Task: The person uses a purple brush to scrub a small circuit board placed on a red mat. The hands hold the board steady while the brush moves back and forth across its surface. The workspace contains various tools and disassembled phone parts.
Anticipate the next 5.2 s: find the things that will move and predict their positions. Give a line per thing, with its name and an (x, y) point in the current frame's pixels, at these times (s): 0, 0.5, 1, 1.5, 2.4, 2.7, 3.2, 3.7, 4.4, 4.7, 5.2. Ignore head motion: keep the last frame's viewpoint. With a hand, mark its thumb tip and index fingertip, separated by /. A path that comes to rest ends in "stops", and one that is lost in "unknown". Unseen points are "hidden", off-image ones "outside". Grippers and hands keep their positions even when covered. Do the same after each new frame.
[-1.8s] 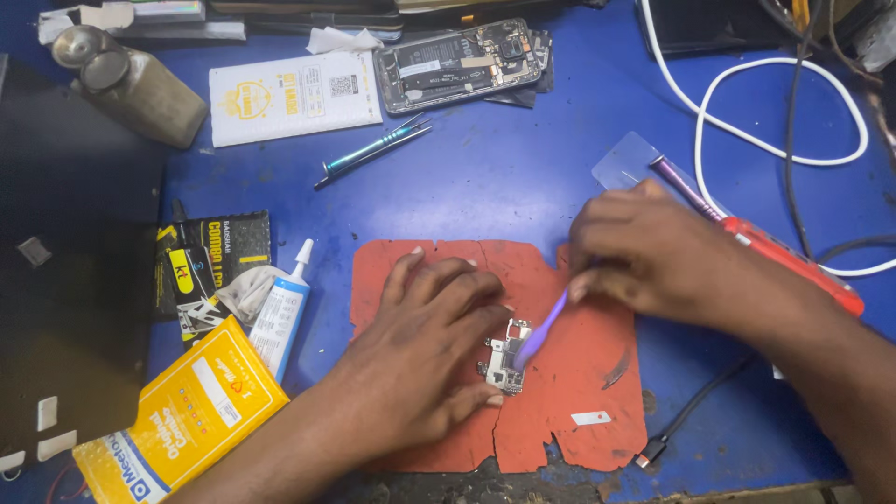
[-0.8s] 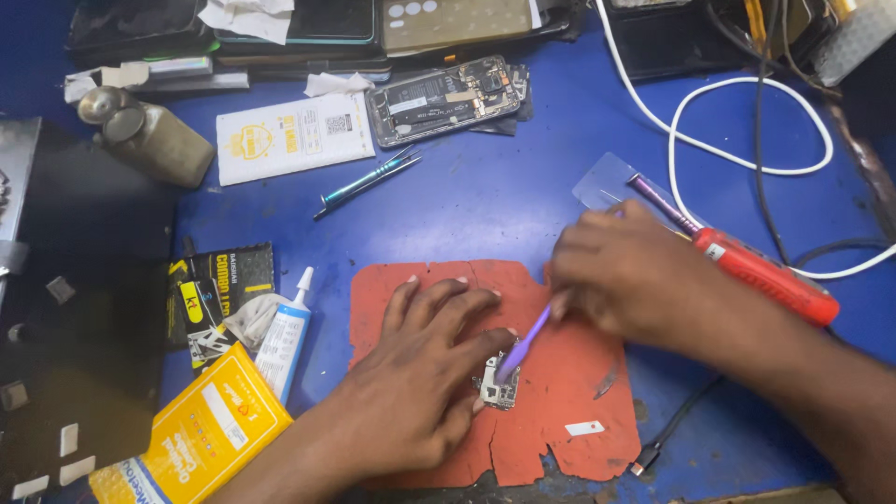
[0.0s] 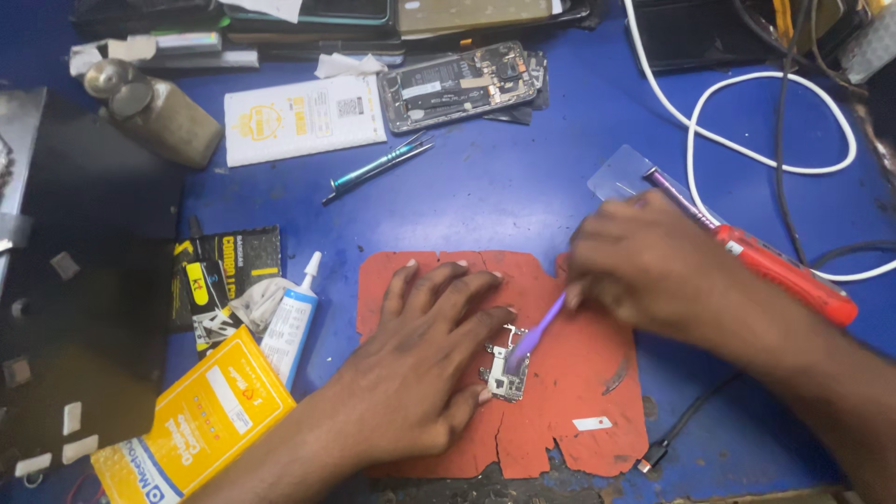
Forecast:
purple brush: (540, 329) (546, 340) (614, 301) (627, 313) (592, 343) (658, 276) (655, 274) (619, 337) (674, 338) (679, 353) (691, 413)
small circuit board: (507, 367) (535, 334) (589, 349) (601, 332) (568, 331) (586, 377) (613, 382) (592, 368) (640, 406) (653, 419) (687, 432)
left hand: (475, 390)/(504, 311) (499, 351)/(526, 291) (554, 360)/(582, 300) (566, 342)/(590, 286) (535, 344)/(559, 282) (545, 381)/(560, 344) (532, 403)/(570, 388) (566, 422)/(564, 360) (599, 448)/(601, 405) (600, 461)/(615, 418) (616, 474)/(641, 434)
right hand: (574, 306)/(572, 297) (606, 297)/(596, 284) (650, 289)/(652, 272) (666, 287)/(665, 268) (632, 302)/(634, 291) (696, 252)/(721, 226) (697, 252)/(718, 231) (636, 311)/(649, 278) (690, 328)/(700, 310) (703, 340)/(711, 325) (730, 354)/(743, 348)

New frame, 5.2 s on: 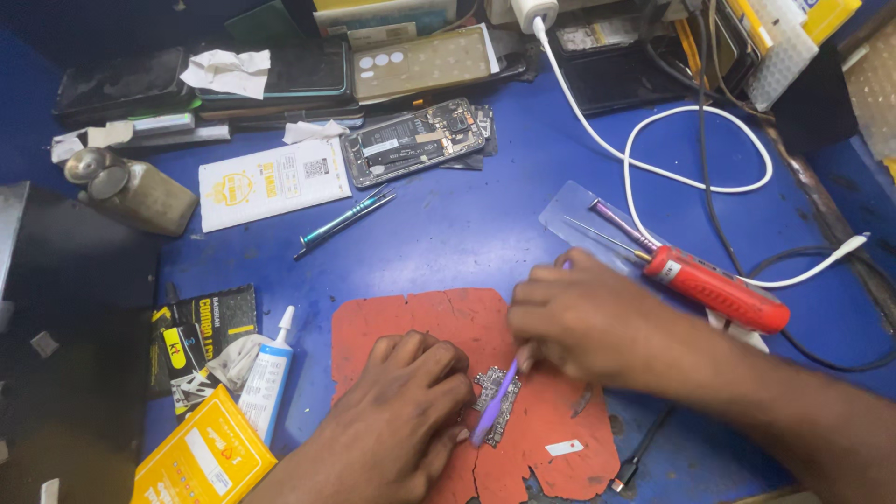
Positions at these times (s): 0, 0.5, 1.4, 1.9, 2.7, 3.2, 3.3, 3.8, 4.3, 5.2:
purple brush: (504, 389) (526, 372) (582, 324) (559, 370) (565, 352) (574, 356) (576, 338) (578, 369) (580, 340) (585, 319)
small circuit board: (494, 403) (507, 401) (544, 370) (553, 376) (553, 388) (558, 388) (560, 388) (562, 378) (561, 375) (567, 367)
left hand: (440, 440)/(459, 408) (456, 436)/(475, 402) (490, 411)/(515, 374) (501, 413)/(520, 375) (501, 427)/(521, 391) (504, 427)/(526, 388) (506, 427)/(528, 385) (512, 418)/(532, 382) (508, 414)/(531, 374) (513, 409)/(532, 370)
right hand: (534, 342)/(537, 335) (552, 334)/(548, 323) (601, 307)/(603, 294) (588, 328)/(595, 313) (597, 328)/(597, 316) (604, 335)/(606, 317) (602, 322)/(607, 307) (608, 324)/(610, 314) (608, 307)/(613, 296) (613, 302)/(619, 288)

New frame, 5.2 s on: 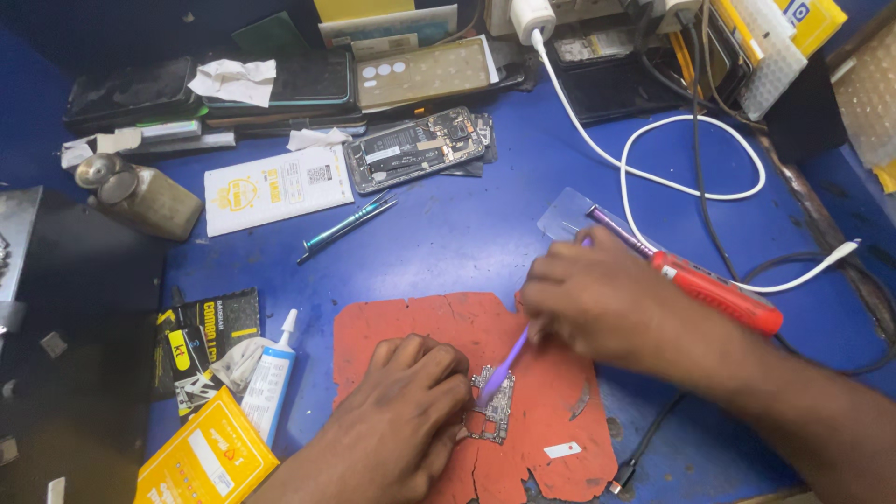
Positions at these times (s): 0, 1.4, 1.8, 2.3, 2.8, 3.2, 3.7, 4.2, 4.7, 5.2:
purple brush: (511, 358) (512, 395) (521, 395) (530, 364) (500, 396) (517, 348) (514, 382) (531, 346) (517, 380) (521, 369)
left hand: (441, 440)/(460, 406) (439, 444)/(465, 407) (445, 440)/(466, 403) (446, 442)/(465, 407) (442, 440)/(456, 407) (438, 445)/(458, 407) (438, 440)/(486, 375) (456, 454)/(492, 375) (465, 449)/(493, 376) (471, 449)/(497, 376)
right hand: (537, 343)/(541, 332) (548, 355)/(555, 341) (547, 353)/(550, 340) (547, 349)/(557, 331) (533, 351)/(534, 345) (543, 337)/(539, 329) (549, 343)/(555, 334) (548, 333)/(548, 320) (543, 344)/(550, 324) (554, 333)/(544, 318)

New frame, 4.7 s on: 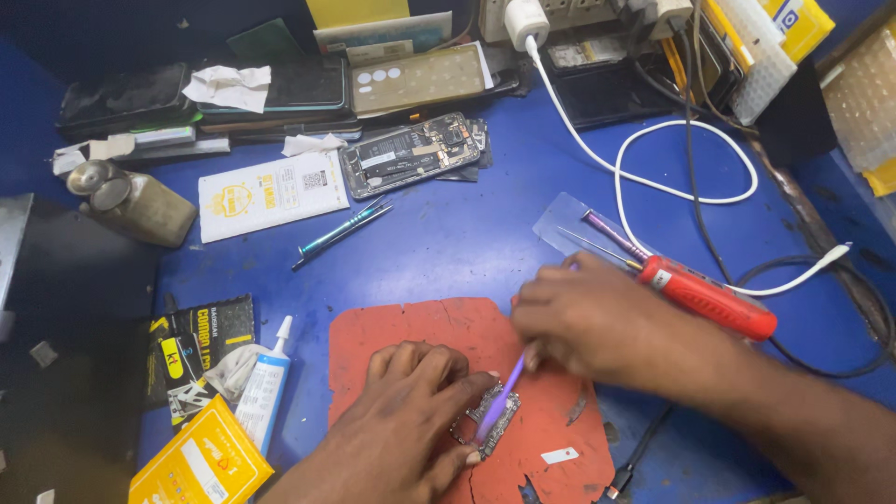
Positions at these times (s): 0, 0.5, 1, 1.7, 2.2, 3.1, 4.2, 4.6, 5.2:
purple brush: (508, 388) (512, 377) (532, 351) (520, 342) (508, 343) (509, 354) (509, 366) (499, 387) (498, 376)
small circuit board: (487, 419) (494, 420) (496, 419) (490, 403) (481, 397) (482, 395) (483, 398) stops
left hand: (457, 456)/(485, 384) (463, 457)/(488, 384) (468, 456)/(493, 382) (466, 439)/(485, 364) (457, 430)/(474, 359) (452, 434)/(472, 367) (446, 431)/(470, 367) (445, 434)/(472, 374) (444, 437)/(471, 379)
right hand: (534, 352)/(540, 332) (544, 340)/(534, 326) (552, 343)/(546, 326) (545, 321)/(543, 304) (539, 323)/(536, 311) (529, 330)/(528, 315) (537, 337)/(526, 319) (537, 352)/(526, 333) (539, 334)/(532, 324)

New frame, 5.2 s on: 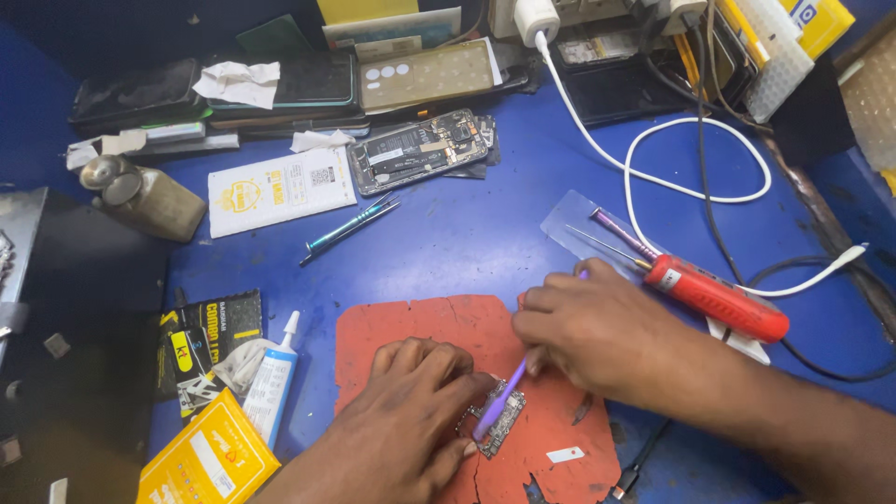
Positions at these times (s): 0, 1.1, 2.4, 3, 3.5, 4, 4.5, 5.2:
purple brush: (510, 388) (531, 370) (547, 341) outside hidden hidden hidden (521, 374)
right hand: (552, 345)/(545, 335) (552, 359)/(550, 337) (579, 318)/(576, 301) (710, 17)/(727, 14) outside outside outside (537, 361)/(546, 344)

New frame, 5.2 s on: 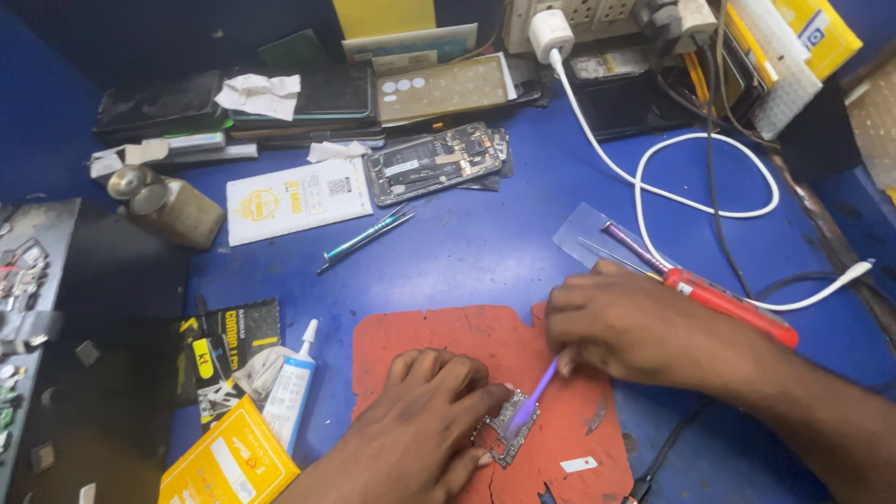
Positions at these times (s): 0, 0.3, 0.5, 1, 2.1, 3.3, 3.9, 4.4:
purple brush: (539, 388) (537, 382) (527, 414) (534, 388) (543, 387) (528, 393) (528, 387) (511, 426)
left hand: (471, 460)/(500, 396) (474, 459)/(503, 395) (473, 455)/(503, 390) (467, 442)/(500, 386) (463, 447)/(499, 383) (455, 444)/(496, 383) (453, 451)/(495, 389) (452, 455)/(495, 389)
right hand: (555, 375)/(564, 358) (569, 375)/(567, 369) (580, 384)/(568, 372) (584, 381)/(566, 371) (577, 374)/(569, 371) (587, 400)/(549, 376) (567, 388)/(558, 375) (551, 392)/(544, 384)

